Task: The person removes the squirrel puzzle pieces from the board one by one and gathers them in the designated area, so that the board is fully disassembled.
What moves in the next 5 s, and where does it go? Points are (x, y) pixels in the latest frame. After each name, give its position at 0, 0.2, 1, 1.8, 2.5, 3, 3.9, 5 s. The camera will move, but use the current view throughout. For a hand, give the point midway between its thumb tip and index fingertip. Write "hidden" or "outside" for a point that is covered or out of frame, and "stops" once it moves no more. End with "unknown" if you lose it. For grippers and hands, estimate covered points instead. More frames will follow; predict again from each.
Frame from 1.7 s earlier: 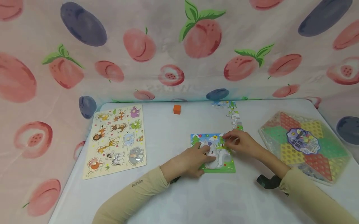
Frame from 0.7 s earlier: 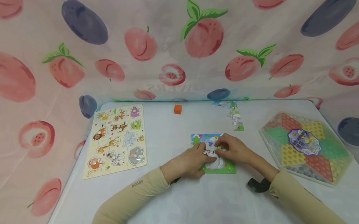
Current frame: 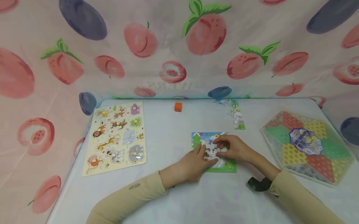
squirrel face puzzle piece: (211, 149) (211, 148) (212, 148) (213, 144) (221, 124) (223, 115) stops
right hand: (215, 149) (216, 149) (214, 149) (218, 143) (225, 124) (227, 116) stops

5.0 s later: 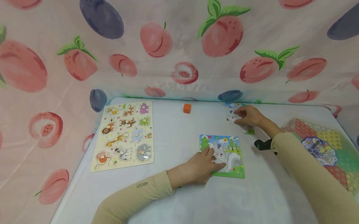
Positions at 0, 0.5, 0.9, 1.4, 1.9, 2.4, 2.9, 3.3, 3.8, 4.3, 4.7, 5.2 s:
squirrel body puzzle piece: (223, 169) (223, 169) (223, 169) (223, 169) (223, 169) (223, 169) (223, 169) (223, 169) (221, 166) (223, 166) (230, 161) (234, 153)
left hand: (219, 169) (219, 169) (219, 169) (219, 169) (219, 169) (219, 169) (215, 168) (211, 163) stops
right hand: (235, 118) (235, 118) (235, 118) (235, 118) (239, 115) (236, 127) (227, 150) (225, 165) (225, 166) (224, 167) (231, 161) (235, 153)

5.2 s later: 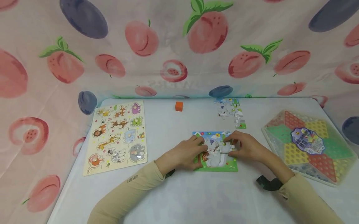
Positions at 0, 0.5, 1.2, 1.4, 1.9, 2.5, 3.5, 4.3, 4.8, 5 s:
squirrel body puzzle piece: (225, 148) (227, 135) (226, 123) stops
right hand: (227, 148) (229, 137) (229, 124) (229, 124) (228, 124) (228, 124) (227, 125) (206, 144) stops

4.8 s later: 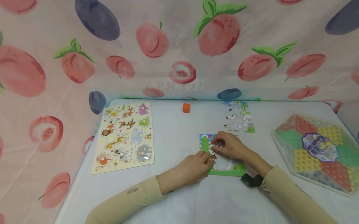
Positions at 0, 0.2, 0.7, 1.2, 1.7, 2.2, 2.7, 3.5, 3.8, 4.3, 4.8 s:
treetop and sky corner puzzle piece: (206, 139) (206, 139) (205, 139) (205, 140) (208, 141) (208, 143) (208, 141) (215, 125) (217, 115) (217, 108) (217, 106)
right hand: (212, 147) (213, 147) (211, 147) (212, 147) (210, 143) (210, 142) (212, 139) (216, 125) (219, 115) (219, 108) (220, 105)

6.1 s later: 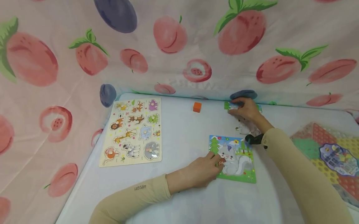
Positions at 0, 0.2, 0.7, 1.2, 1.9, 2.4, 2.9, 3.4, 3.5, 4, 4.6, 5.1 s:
lower tree edge puzzle piece: (215, 150) (215, 150) (215, 150) (215, 150) (215, 150) (216, 152) (220, 153) (221, 153) (222, 152) (227, 140) (229, 126) (230, 118)
right hand: (231, 107) (230, 108) (231, 107) (233, 114) (225, 152) (224, 153) (224, 155) (224, 155) (224, 153) (228, 141) (232, 128) (233, 121)

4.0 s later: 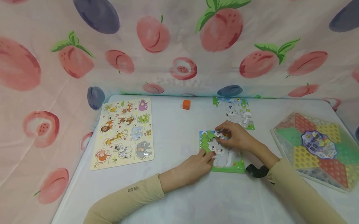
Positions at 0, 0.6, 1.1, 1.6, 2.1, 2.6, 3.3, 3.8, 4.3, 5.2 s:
lower tree edge puzzle piece: (216, 135) (217, 122) (218, 114) (219, 112) stops
right hand: (217, 136) (220, 123) (221, 116) (221, 114) (221, 113) (221, 113) (220, 118) (217, 138) (216, 145) (211, 158)

